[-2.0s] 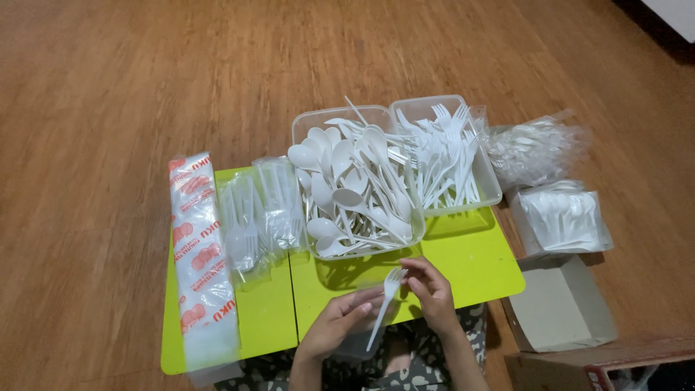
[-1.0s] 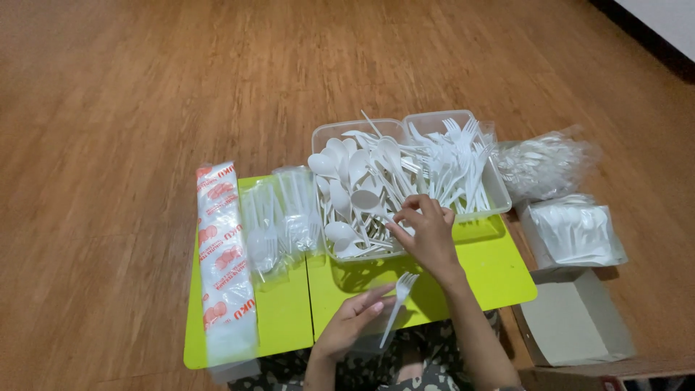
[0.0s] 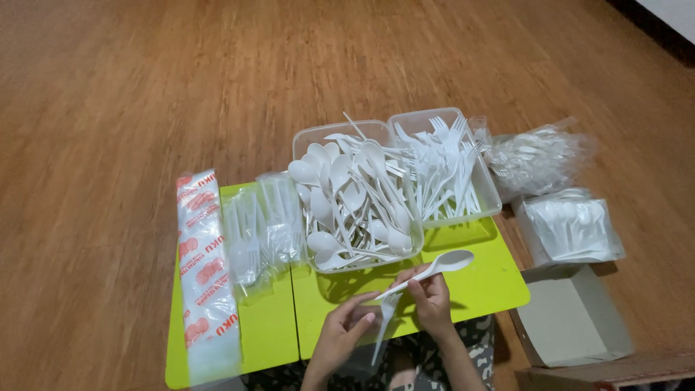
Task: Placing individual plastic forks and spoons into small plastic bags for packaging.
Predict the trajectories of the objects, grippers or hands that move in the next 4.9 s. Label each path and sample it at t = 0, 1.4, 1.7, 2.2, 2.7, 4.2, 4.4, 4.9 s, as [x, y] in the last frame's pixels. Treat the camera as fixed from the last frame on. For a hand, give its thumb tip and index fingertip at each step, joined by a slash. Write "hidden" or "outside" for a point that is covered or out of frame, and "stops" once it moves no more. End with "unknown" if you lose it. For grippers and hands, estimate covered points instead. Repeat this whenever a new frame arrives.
white plastic fork: [383, 326] [377, 340] [380, 342] [384, 335] [382, 339] [375, 359] [371, 365] [379, 359]
white plastic spoon: [424, 275] [423, 276] [403, 287] [440, 267] [412, 282] [397, 300] [392, 304] [359, 346]
small clear plastic bag: [367, 337] [363, 348] [365, 351] [370, 346] [368, 348] [361, 358] [357, 361] [367, 356]
left hand: [372, 321]/[377, 295] [376, 321]/[375, 314] [378, 323]/[374, 312] [377, 321]/[376, 318] [380, 323]/[378, 318] [383, 330]/[386, 324] [382, 335]/[387, 325] [378, 325]/[381, 310]
right hand: [411, 283]/[413, 276] [413, 285]/[415, 279] [394, 301]/[396, 289] [436, 273]/[430, 269] [404, 292]/[404, 281] [426, 280]/[441, 265] [424, 282]/[430, 272] [384, 320]/[382, 309]

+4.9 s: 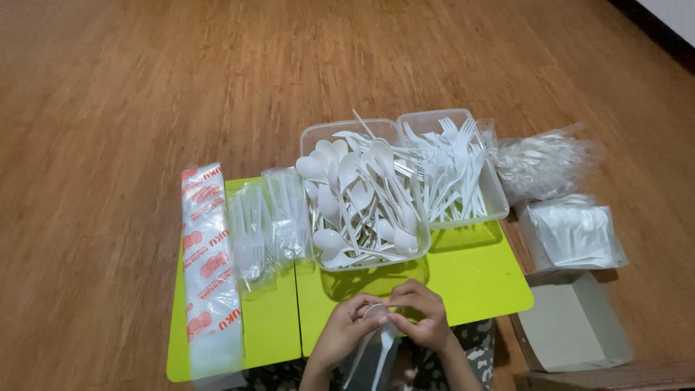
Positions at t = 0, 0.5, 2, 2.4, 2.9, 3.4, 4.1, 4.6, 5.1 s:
white plastic fork: [382, 356] [390, 357] [376, 319] [371, 308] [365, 309] [355, 316] [349, 306] [348, 311] [267, 298]
white plastic spoon: [363, 343] [374, 354] [355, 312] [357, 305] [349, 313] [342, 329] [335, 320] [337, 318] [256, 305]
small clear plastic bag: [370, 353] [379, 357] [360, 307] [358, 302] [349, 310] [346, 329] [339, 319] [337, 318] [260, 303]
left hand: [382, 323]/[385, 308] [383, 317]/[380, 299] [359, 321]/[353, 292] [367, 323]/[360, 298] [357, 319]/[348, 315] [349, 328]/[342, 307] [324, 309]/[316, 293] [305, 318]/[302, 301] [225, 278]/[218, 259]
right hand: [388, 318]/[387, 306] [384, 322]/[378, 301] [378, 350]/[367, 299] [378, 340]/[372, 316] [385, 337]/[378, 325] [385, 331]/[374, 323] [386, 337]/[373, 317] [390, 321]/[380, 302] [378, 329]/[367, 306]

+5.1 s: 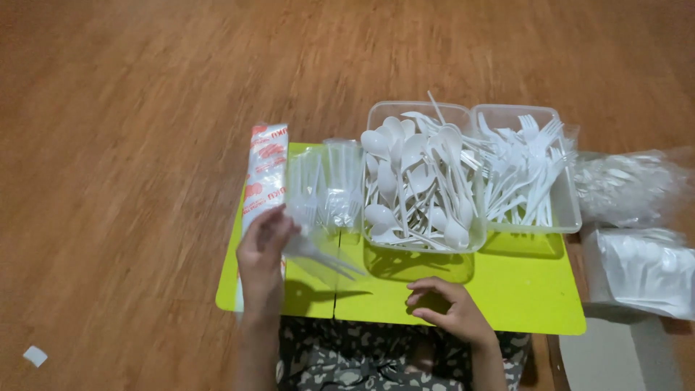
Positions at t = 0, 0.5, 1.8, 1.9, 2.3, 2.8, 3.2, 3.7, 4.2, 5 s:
white plastic spoon: [312, 258] [318, 191] stops
small clear plastic bag: [315, 257] [319, 194] stops
small clear plastic bag: hidden hidden hidden hidden hidden hidden [273, 352] [328, 319] [406, 282] [428, 288]
left hand: [287, 228]/[284, 210] [301, 172]/[299, 159] [297, 250]/[284, 221] [299, 248]/[285, 219] [297, 246]/[284, 217] [298, 247]/[284, 218] [299, 247]/[283, 216] [281, 246]/[268, 214] [409, 279]/[403, 249] [429, 288]/[421, 258]
right hand: [417, 314]/[411, 289] [410, 312]/[403, 290] [276, 323]/[272, 317] [275, 324]/[271, 322] [286, 306]/[284, 306] [283, 316]/[283, 319] [282, 386]/outside [353, 298]/[355, 291] [429, 268]/[434, 259] [563, 178]/[574, 163]

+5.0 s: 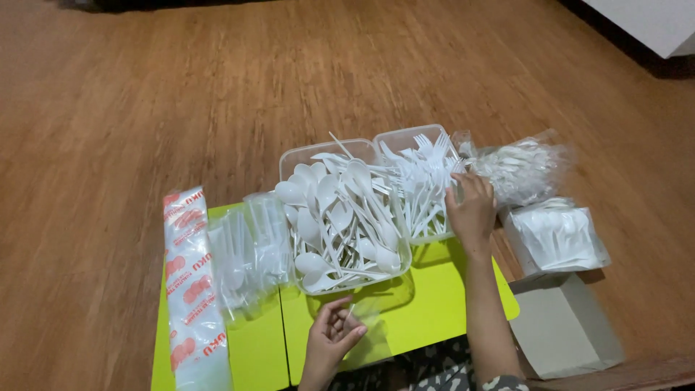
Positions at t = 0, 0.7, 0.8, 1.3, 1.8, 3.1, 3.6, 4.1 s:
small clear plastic bag: [364, 331] [364, 332] [364, 332] [365, 332] [365, 332] [365, 333] [368, 345] [364, 354]
white plastic fork: hidden hidden hidden [451, 185] [451, 187] [499, 182] [450, 293] [416, 293]
left hand: [364, 332]/[350, 302] [361, 330]/[349, 300] [361, 331]/[349, 300] [362, 331]/[350, 302] [363, 330]/[351, 302] [367, 328]/[358, 305] [376, 346]/[371, 324] [375, 349]/[374, 323]
right hand: [449, 192]/[452, 177] [437, 201]/[442, 183] [439, 201]/[441, 195] [443, 201]/[447, 203] [444, 202]/[450, 200] [481, 183]/[494, 186] [452, 297]/[443, 288] [414, 296]/[412, 287]

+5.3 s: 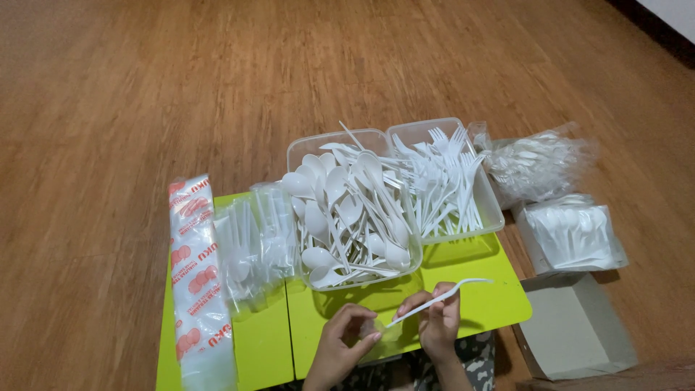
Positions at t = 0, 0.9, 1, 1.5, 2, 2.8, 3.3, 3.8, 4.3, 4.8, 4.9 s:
white plastic fork: [438, 299] [424, 291] [422, 290] [425, 291] [413, 291] [400, 297] [398, 305] [382, 327] stops
left hand: [378, 338]/[375, 320] [378, 338]/[379, 335] [380, 337]/[379, 335] [382, 339]/[375, 338] [382, 339]/[375, 327] [377, 333]/[371, 321] [380, 336]/[372, 319] [372, 328]/[361, 311] [374, 342]/[364, 301] [377, 340]/[371, 306] [376, 340]/[369, 305]
right hand: [442, 304]/[435, 294] [396, 311]/[410, 293] [391, 315]/[401, 297] [396, 310]/[407, 296] [387, 315]/[392, 302] [379, 322]/[381, 312] [407, 298]/[414, 268] [386, 320]/[385, 294] [386, 321]/[390, 302] [385, 321]/[388, 301] [389, 313]/[391, 294]

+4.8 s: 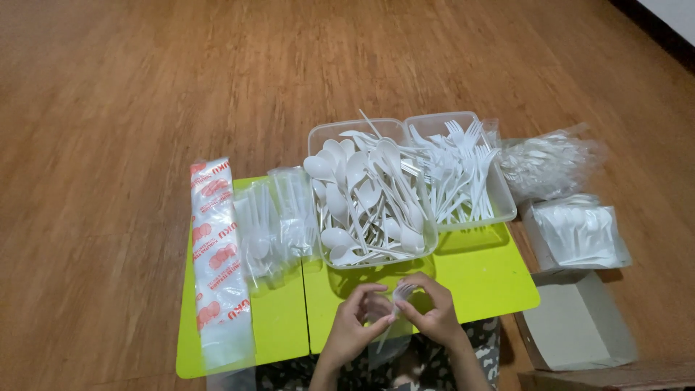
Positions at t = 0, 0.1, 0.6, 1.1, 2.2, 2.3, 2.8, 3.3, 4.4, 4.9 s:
small clear plastic bag: [387, 329] [387, 329] [386, 329] [387, 333] [388, 344] [389, 345] [386, 344] [381, 333] [402, 358] [402, 358]
white plastic fork: [393, 313] [394, 311] [390, 311] [391, 313] [390, 312] [390, 313] [393, 324] [394, 322] [410, 351] [411, 352]
white plastic spoon: [401, 176] [401, 176] [401, 176] [406, 182] [472, 234] [453, 252] [443, 255] [438, 257] [403, 299] [396, 301]
left hand: [391, 322]/[386, 289] [390, 321]/[385, 288] [388, 318]/[380, 289] [389, 317]/[381, 290] [387, 315]/[379, 283] [387, 317]/[381, 282] [388, 324]/[387, 295] [391, 321]/[381, 285] [393, 323]/[395, 316] [394, 324]/[398, 315]
right hand: [399, 304]/[403, 285] [405, 296]/[407, 278] [412, 204]/[420, 196] [410, 200]/[421, 202] [441, 243]/[445, 235] [422, 262]/[427, 255] [418, 274]/[425, 262] [420, 277]/[426, 266] [395, 309]/[387, 292] [424, 288]/[431, 275]

